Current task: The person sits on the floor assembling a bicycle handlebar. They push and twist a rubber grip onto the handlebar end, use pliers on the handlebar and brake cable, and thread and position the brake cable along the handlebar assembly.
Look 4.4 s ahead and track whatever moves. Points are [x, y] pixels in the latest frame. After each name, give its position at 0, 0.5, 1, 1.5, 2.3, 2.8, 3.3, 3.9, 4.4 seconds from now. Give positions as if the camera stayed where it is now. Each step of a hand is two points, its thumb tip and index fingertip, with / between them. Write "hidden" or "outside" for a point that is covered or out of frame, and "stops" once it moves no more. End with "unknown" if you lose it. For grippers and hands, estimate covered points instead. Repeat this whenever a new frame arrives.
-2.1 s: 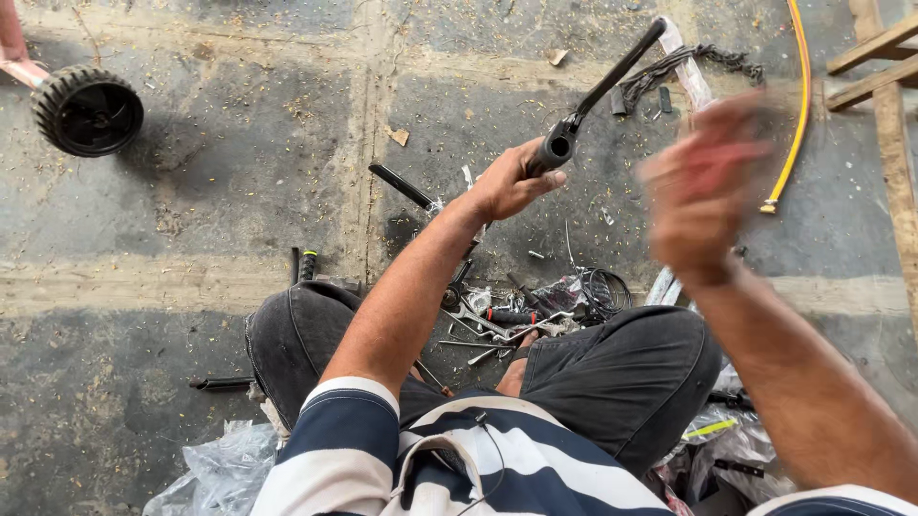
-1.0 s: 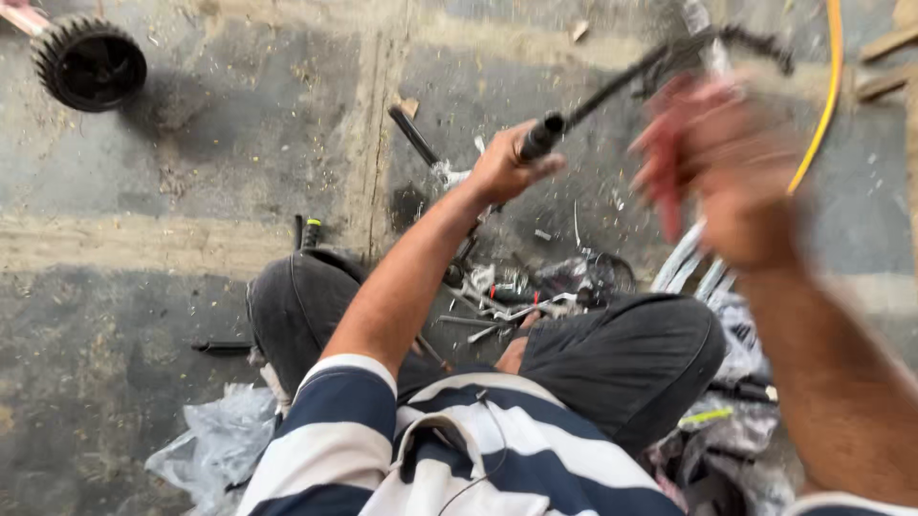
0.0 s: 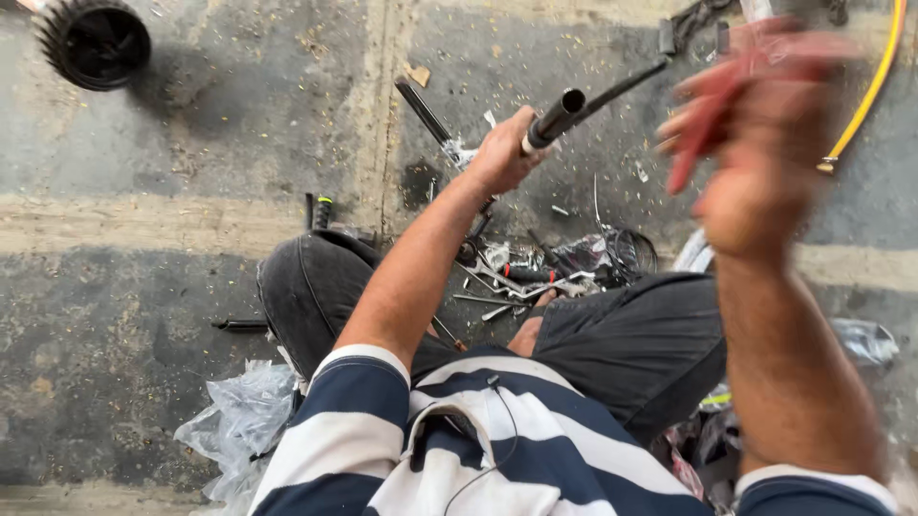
bicycle handlebar with brake lever: [495, 172] [487, 164] [515, 140] [493, 101] [514, 146] [477, 166] [475, 158] [472, 148] [489, 160]
red-handled pliers: [746, 64] [642, 180] [475, 292] [483, 294] [483, 294] [483, 294] [472, 288] [477, 273] [592, 171]
black rubber grip with red rings: [529, 274] [529, 274] [529, 274] [509, 224] [591, 77] [532, 225] [540, 260] stops
left hand: [556, 149]/[537, 122] [549, 157]/[531, 118] [519, 65]/[513, 100] [478, 16]/[500, 55] [541, 73]/[592, 47] [549, 110]/[540, 94] unknown
right hand: [746, 131]/[712, 109] [642, 211]/[628, 188] [475, 289]/[485, 279] [493, 228]/[502, 217] [562, 111]/[581, 75] [523, 223]/[539, 202] [466, 309]/[475, 284] [465, 281]/[480, 291] [601, 220]/[581, 209]

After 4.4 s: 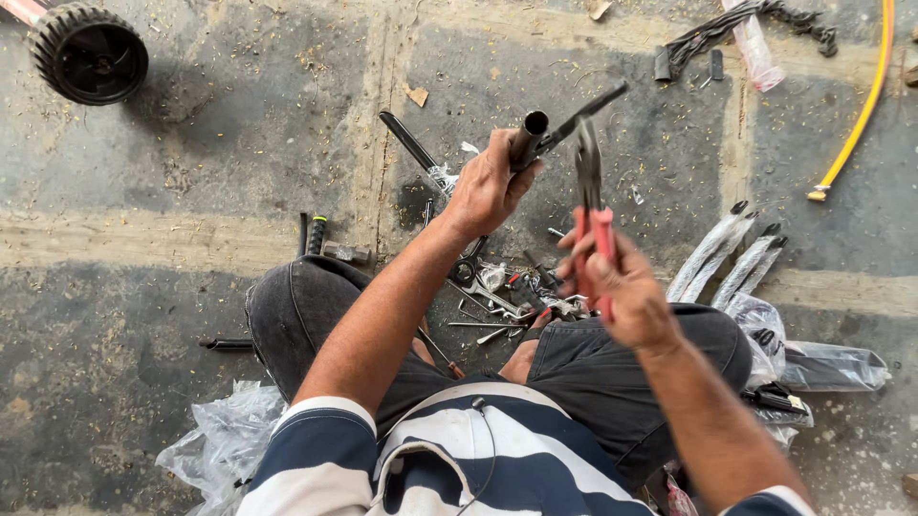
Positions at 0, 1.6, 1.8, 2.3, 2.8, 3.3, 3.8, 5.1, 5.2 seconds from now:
bicycle handlebar with brake lever: [488, 193] hidden [475, 174] [480, 182] [505, 204] [507, 214] [516, 227] [522, 238] [522, 238]
red-handled pliers: [592, 215] [488, 327] stops
black rubber grip with red rings: [552, 294] [552, 294] [528, 279] [555, 227] [676, 241] [655, 233] [669, 250] [677, 281] [680, 280]
right hand: [601, 261]/[580, 248] [499, 305]/[508, 295] [521, 294]/[530, 282] [541, 263]/[542, 234] [661, 259]/[688, 214] [668, 241]/[654, 205] [657, 293]/[670, 241] [688, 326]/[696, 294] [682, 306]/[697, 280]

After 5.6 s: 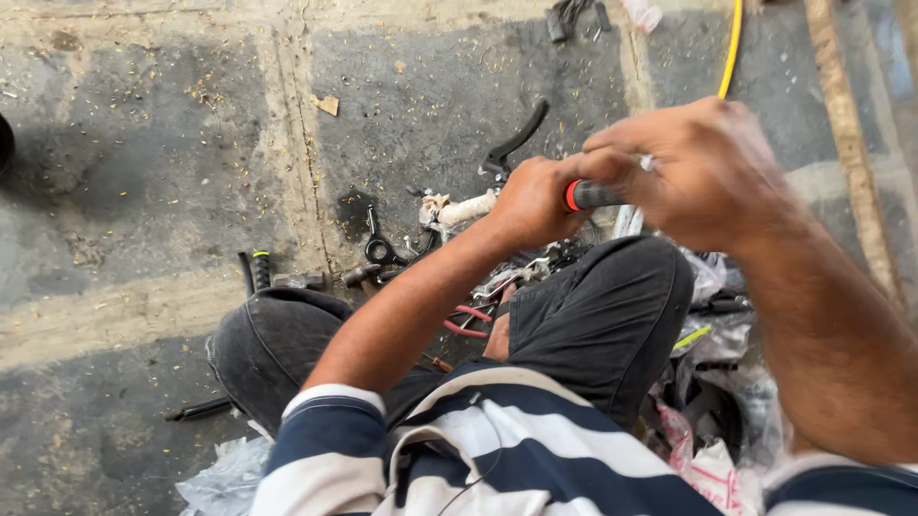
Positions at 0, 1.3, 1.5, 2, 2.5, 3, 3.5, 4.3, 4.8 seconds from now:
bicycle handlebar with brake lever: [466, 209] [470, 180] [454, 165] [420, 141] [420, 136] [438, 136] [451, 146] [451, 166] [458, 164]
red-handled pliers: [462, 320] [462, 320] [451, 306] [433, 302] [558, 198] [670, 116] outside outside outside
black rubber grip with red rings: [605, 193] [566, 128] [563, 93] [488, 28] outside [498, 7] [535, 35] [539, 71] [545, 76]
left hand: [584, 205]/[592, 175] [599, 139]/[592, 113] [591, 114]/[573, 84] [538, 46]/[525, 55] [525, 3]/[480, 34] [545, 23]/[505, 46] [571, 62]/[549, 51] [565, 98]/[541, 82] [567, 101]/[539, 90]
right hand: [592, 167]/[605, 161] [494, 190]/[508, 189] [424, 308]/[437, 285] [420, 318]/[430, 300] [559, 221]/[536, 197] outside outside outside outside

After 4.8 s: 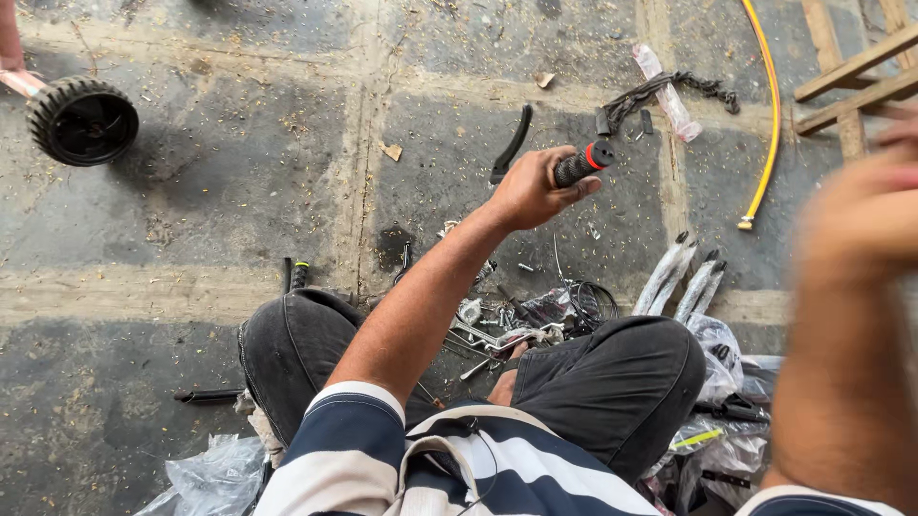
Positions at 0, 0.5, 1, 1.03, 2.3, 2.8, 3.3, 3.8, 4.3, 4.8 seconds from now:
bicycle handlebar with brake lever: [495, 222] [495, 224] [494, 225] [490, 222] [491, 230] [485, 232] [488, 240] [490, 243] [490, 245] [439, 246]
red-handled pliers: [901, 172] [777, 166] [623, 181] [629, 175] [637, 172] [747, 152] [813, 132] [602, 188] [700, 167] [515, 282]
black rubber grip with red rings: [581, 165] [575, 171] [567, 179] [566, 179] [553, 180] [538, 172] [551, 183] [549, 189] [547, 191] [412, 165]
left hand: [596, 188]/[575, 175] [592, 195]/[572, 181] [583, 202]/[565, 181] [582, 204]/[563, 181] [570, 205]/[558, 179] [560, 201]/[545, 176] [567, 210]/[556, 185] [567, 216]/[557, 191] [564, 218]/[556, 194] [445, 185]/[412, 161]
right hand: [894, 151]/[865, 121] [721, 185]/[727, 155] [675, 209]/[681, 181] [669, 212]/[674, 184] [669, 198]/[681, 168] [691, 165]/[724, 127] [680, 166]/[695, 144] [654, 205]/[655, 166] [649, 196]/[665, 181] [497, 303]/[514, 315]

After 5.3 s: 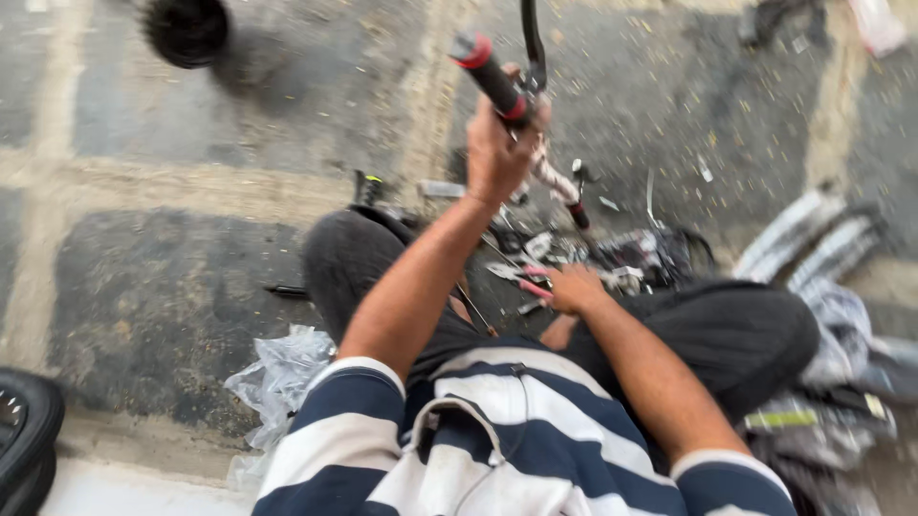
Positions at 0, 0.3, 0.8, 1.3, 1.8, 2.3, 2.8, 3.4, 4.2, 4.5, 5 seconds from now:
bicycle handlebar with brake lever: [542, 166] [519, 164] [477, 168] [454, 173] [474, 147] [476, 155] [481, 159] [486, 131] [485, 207] [491, 221] [481, 219]
red-handled pliers: [525, 277] [526, 280] [529, 282] [522, 273] [517, 266] [508, 291] [533, 286] stops
black rubber grip with red rings: [492, 79] [419, 87] [372, 141] [373, 138] [373, 134] [371, 135] [362, 137] [411, 139] [458, 270] [477, 302] [472, 297]
metal hex key: hidden hidden hidden hidden hidden hidden hidden [524, 247] [554, 224] [555, 227] [504, 146]
left hand: [542, 110]/[514, 83] [503, 115]/[482, 89] [446, 145]/[430, 150] [441, 147]/[425, 162] [451, 138]/[437, 150] [446, 145]/[433, 151] [439, 144]/[423, 148] [478, 144]/[455, 101] [490, 262]/[471, 210] [496, 283]/[477, 239] [491, 302]/[475, 241]
right hand: [534, 307]/[542, 269] [524, 324]/[524, 293] [574, 256]/[593, 248] [511, 308]/[514, 301] [514, 283]/[516, 265] [513, 303]/[509, 284] [521, 299]/[530, 290] [507, 259]/[510, 255] [570, 204]/[560, 201] [566, 212]/[557, 209] [517, 139]/[511, 136]

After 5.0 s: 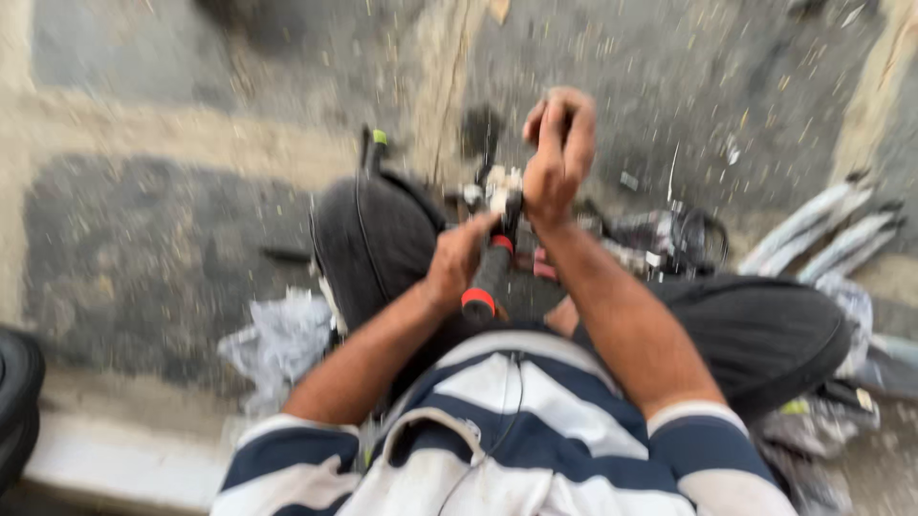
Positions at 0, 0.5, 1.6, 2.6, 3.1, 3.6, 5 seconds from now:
bicycle handlebar with brake lever: [505, 193] [508, 187] [533, 185] [545, 185] [546, 185] [545, 186] [550, 191]
black rubber grip with red rings: [489, 277] [495, 259] [483, 229] [492, 257] [497, 264] [493, 259] [496, 273]
metal hex key: [542, 115] [542, 118] [541, 201] [559, 215] [534, 261] [563, 215] [542, 245]
left hand: [508, 283]/[497, 218] [502, 237]/[494, 205] [529, 231]/[488, 186] [518, 236]/[514, 196] [520, 245]/[518, 203] [519, 244]/[514, 201] [517, 247]/[522, 210]
right hand: [557, 108]/[551, 104] [566, 80]/[560, 83] [538, 201]/[539, 189] [550, 228]/[549, 218] [528, 261]/[548, 227] [550, 231]/[576, 191] [536, 268]/[552, 256]

